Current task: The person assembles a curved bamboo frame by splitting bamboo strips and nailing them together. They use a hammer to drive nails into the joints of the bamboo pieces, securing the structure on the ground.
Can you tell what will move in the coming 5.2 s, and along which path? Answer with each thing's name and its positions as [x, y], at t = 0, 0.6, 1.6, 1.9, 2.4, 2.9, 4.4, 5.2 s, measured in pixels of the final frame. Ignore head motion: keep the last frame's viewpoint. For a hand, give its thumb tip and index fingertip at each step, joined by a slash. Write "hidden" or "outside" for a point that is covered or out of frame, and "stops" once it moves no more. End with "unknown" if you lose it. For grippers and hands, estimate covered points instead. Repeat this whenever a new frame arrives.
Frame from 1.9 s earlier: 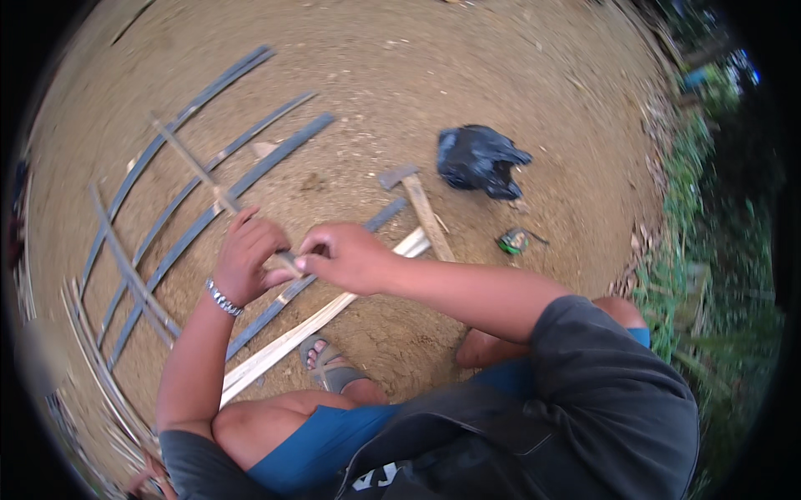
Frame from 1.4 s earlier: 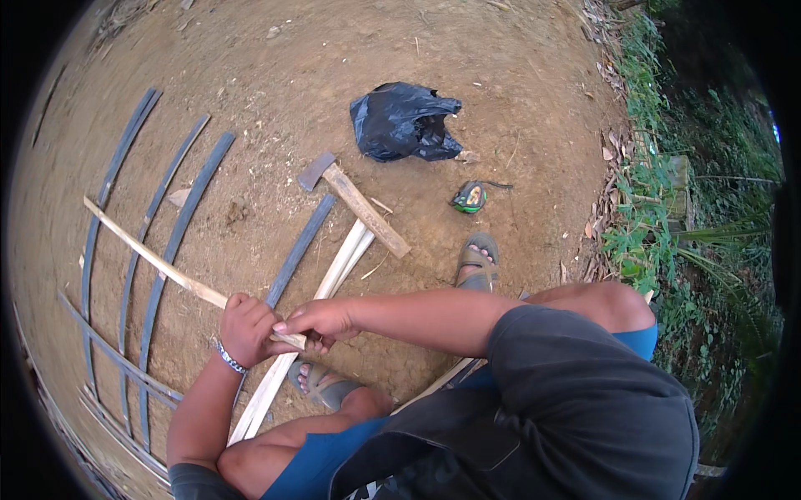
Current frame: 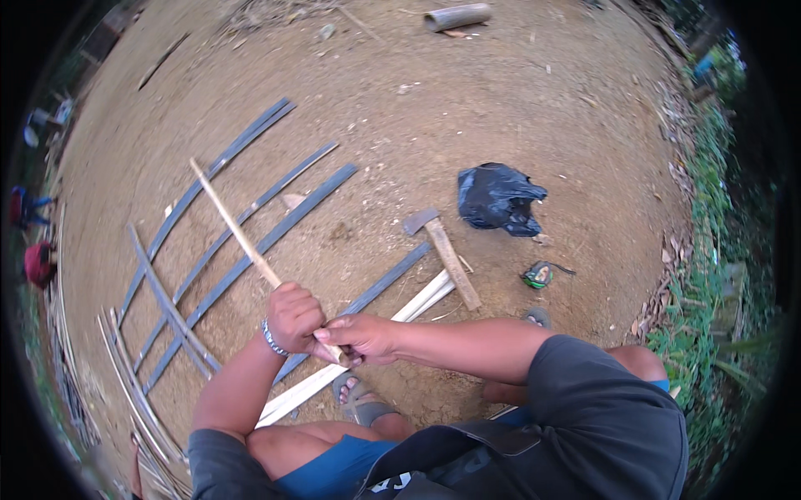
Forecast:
short bamboo strip, dark outside and pale inside: [257, 259] [252, 262] [191, 344] [243, 392] [247, 374] [248, 365] [255, 323] [258, 400]
left hand: [334, 344]/[310, 324] [345, 375]/[325, 335] [399, 248]/[349, 264] [360, 229]/[348, 258] [321, 222]/[315, 208] [316, 225]/[313, 214] [264, 345]/[252, 329] [264, 415]/[288, 426]
right hand: [315, 330]/[330, 352] [338, 339]/[343, 359] [406, 210]/[375, 219] [361, 226]/[344, 224] [338, 186]/[325, 188] [331, 184]/[322, 188] [336, 144]/[330, 135] [393, 292]/[394, 283]

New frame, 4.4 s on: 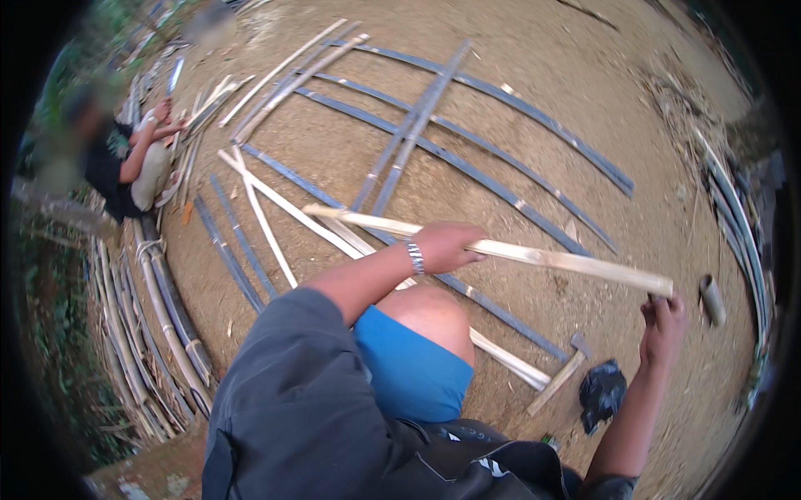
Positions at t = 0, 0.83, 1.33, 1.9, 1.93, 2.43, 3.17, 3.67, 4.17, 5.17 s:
short bamboo strip, dark outside and pale inside: [501, 250] [400, 244] [433, 299] [454, 349] [453, 349] [456, 256] [414, 257] [371, 260] [273, 296] [271, 256]
long bamboo strip, dark outside and pale inside: [350, 251] [350, 251] [350, 251] [350, 251] [350, 251] [350, 251] [350, 251] [350, 251] [350, 251] [432, 316]
left hand: [481, 262]/[486, 243] [368, 257]/[369, 286] [384, 307]/[371, 322] [404, 332]/[398, 326] [405, 332]/[399, 326] [449, 304]/[460, 288] [431, 280]/[433, 281] [396, 268]/[392, 272] [257, 270]/[257, 271] [339, 254]/[331, 258]
right hand: [656, 294]/[658, 285] [529, 347]/[528, 341] [516, 356]/[529, 342] [474, 393]/[482, 382] [474, 394]/[482, 384] [488, 384]/[498, 383] [487, 373]/[499, 363] [464, 356]/[469, 338] [520, 315]/[525, 305] [496, 386]/[500, 382]

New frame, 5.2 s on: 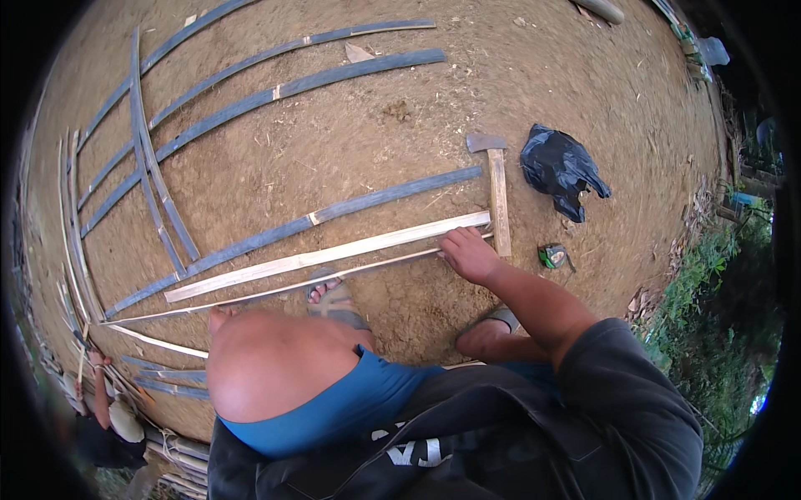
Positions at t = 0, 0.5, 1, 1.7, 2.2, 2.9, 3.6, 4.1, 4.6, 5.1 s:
long bamboo strip, dark outside and pale inside: [300, 285] [293, 298] [299, 62] [448, 49] [455, 57] [470, 69] [474, 71] [469, 69] [466, 57] [455, 16]
medium-length wide bamboo strip, dark outside and pale inside: [328, 255] [328, 255] [328, 255] [283, 273] [298, 266] [472, 218] [472, 234] [394, 244] [393, 245] [366, 244]
long dark bamboo strip: [282, 232] [282, 232] [282, 232] [282, 232] [282, 232] [282, 232] [282, 232] [316, 212] [416, 197] [314, 231]
hatchet with wooden handle: [498, 191] [498, 191] [498, 191] [502, 176] [509, 173] [532, 184] stops
left hand: [215, 299]/[218, 305] [203, 298]/[205, 299] [271, 103]/[268, 81] [444, 228]/[439, 207] [439, 238]/[443, 217] [453, 232]/[455, 213] [455, 237]/[455, 230] [430, 198]/[431, 181] [414, 210]/[415, 192] [411, 180]/[399, 162]
right hand: [443, 257]/[443, 248] [457, 276]/[460, 264] [473, 225]/[479, 218] [478, 188]/[490, 172] [503, 189]/[514, 171] [485, 245]/[498, 220] [488, 241]/[496, 220] [488, 228]/[496, 217] [484, 221]/[494, 210] [475, 183]/[492, 165]

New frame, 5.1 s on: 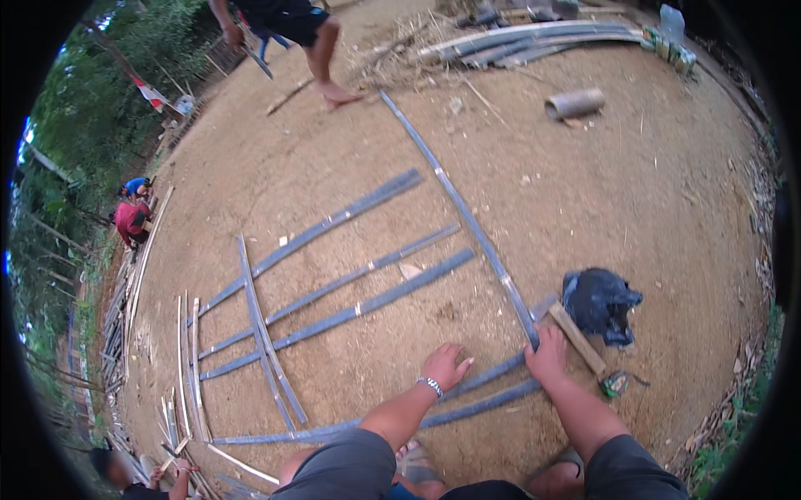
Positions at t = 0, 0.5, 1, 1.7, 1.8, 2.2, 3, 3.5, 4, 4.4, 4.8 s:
long bamboo strip, dark outside and pale inside: [466, 212] [464, 211] [469, 221] [460, 223] [460, 223] [455, 224] [484, 266] [473, 247] [489, 201] [468, 204] [393, 293]
long dark bamboo strip: [350, 427] [350, 427] [350, 427] [350, 427] [350, 427] [350, 427] [350, 427] [390, 420] [383, 422] [383, 419] [377, 421]
long wide dark bamboo strip: [325, 325] [325, 325] [340, 321] stops
left hand: [472, 360]/[462, 347] [415, 308]/[406, 291] [414, 294]/[408, 280] [422, 301]/[416, 287] [422, 301]/[416, 287] [424, 303]/[418, 288] [383, 421]/[378, 399] [385, 432]/[383, 423] [392, 432]/[390, 424] [394, 425]/[390, 410] [383, 425]/[371, 408]
right hand: [527, 347]/[539, 326] [514, 315]/[521, 293] [513, 310]/[520, 291] [507, 316]/[512, 297] [507, 316]/[512, 297] [504, 319]/[511, 299] [534, 325]/[539, 317] [520, 329]/[531, 314] [561, 291]/[567, 287] [568, 311]/[580, 309] [541, 342]/[550, 333]

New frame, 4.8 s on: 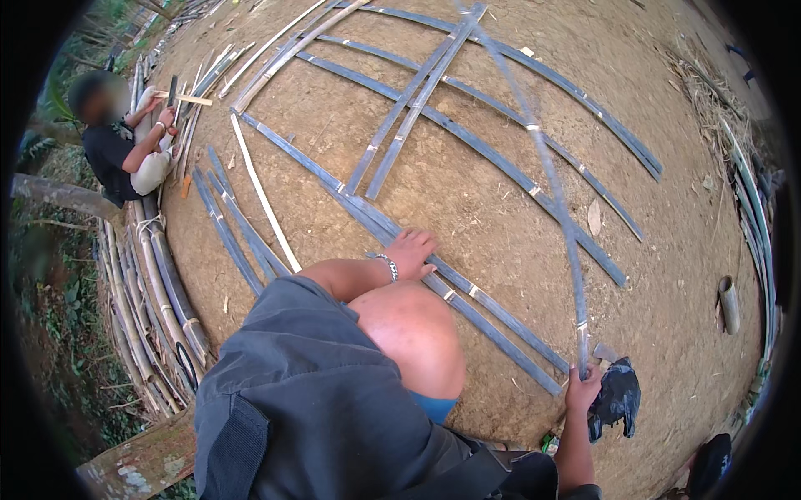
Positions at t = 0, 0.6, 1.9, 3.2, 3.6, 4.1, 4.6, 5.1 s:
long bamboo strip, dark outside and pale inside: [559, 200] [410, 231] [428, 245] [421, 235] [432, 240] [432, 240] [432, 240] [441, 243]
medium-length wide bamboo strip, dark outside and pale inside: [442, 289] [442, 289] [454, 314] [484, 394] [511, 383] [564, 265] [641, 282] [633, 271]
left hand: [430, 268]/[439, 245] [443, 286]/[461, 270] [414, 242]/[418, 228] [406, 221]/[407, 210] [412, 301]/[411, 282] [550, 154]/[565, 119] [533, 326]/[548, 313] [535, 331]/[547, 319]
right hand: [574, 366]/[583, 371] [538, 374]/[552, 368] [509, 377]/[517, 365] [543, 484]/[555, 475] [578, 452]/[592, 441] [529, 413]/[541, 409] [572, 351]/[585, 350] [571, 345]/[585, 340]

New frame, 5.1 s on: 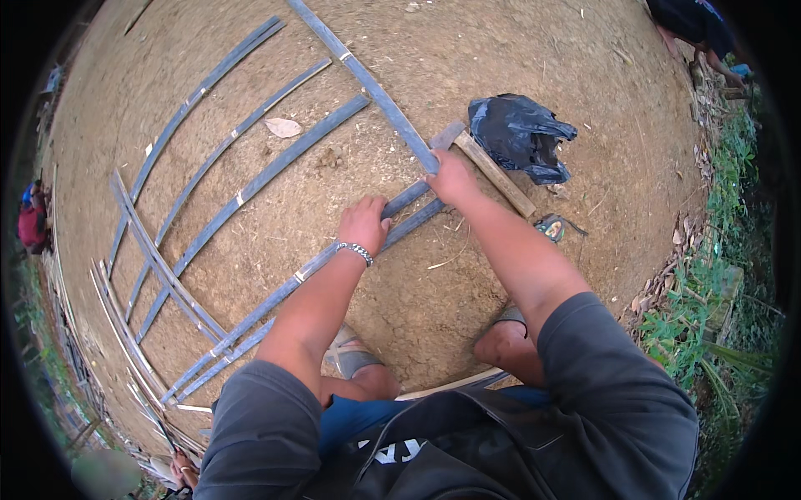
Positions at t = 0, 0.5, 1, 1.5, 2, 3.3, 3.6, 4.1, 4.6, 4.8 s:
medium-length wide bamboo strip, dark outside and pale inside: [363, 77] [372, 85] [375, 84] [369, 93] [363, 85] [341, 74] stops
long dark bamboo strip: [263, 331] [263, 331] [298, 298] [294, 303] [268, 328] [300, 308] stops
long wide dark bamboo strip: [223, 215] [223, 215] [223, 215] [223, 215] [223, 215] [227, 206] [226, 199] [235, 175] stops
long narrow dark bamboo strip: [194, 179] [194, 179] [194, 179] [194, 179] [194, 179] [194, 179] [194, 179] [207, 171] stops
left hand: [391, 222]/[383, 202] [395, 247]/[392, 223] [391, 246]/[387, 223] [395, 247]/[393, 225] [398, 255]/[396, 227] [309, 162]/[303, 144] [303, 148]/[297, 132] [255, 121]/[255, 117] [245, 124]/[248, 119] [254, 127]/[254, 119]
right hand: [429, 176]/[433, 153] [444, 186]/[444, 169] [448, 179]/[443, 172] [450, 179]/[440, 175] [409, 156]/[417, 140] [391, 152]/[394, 126] stops

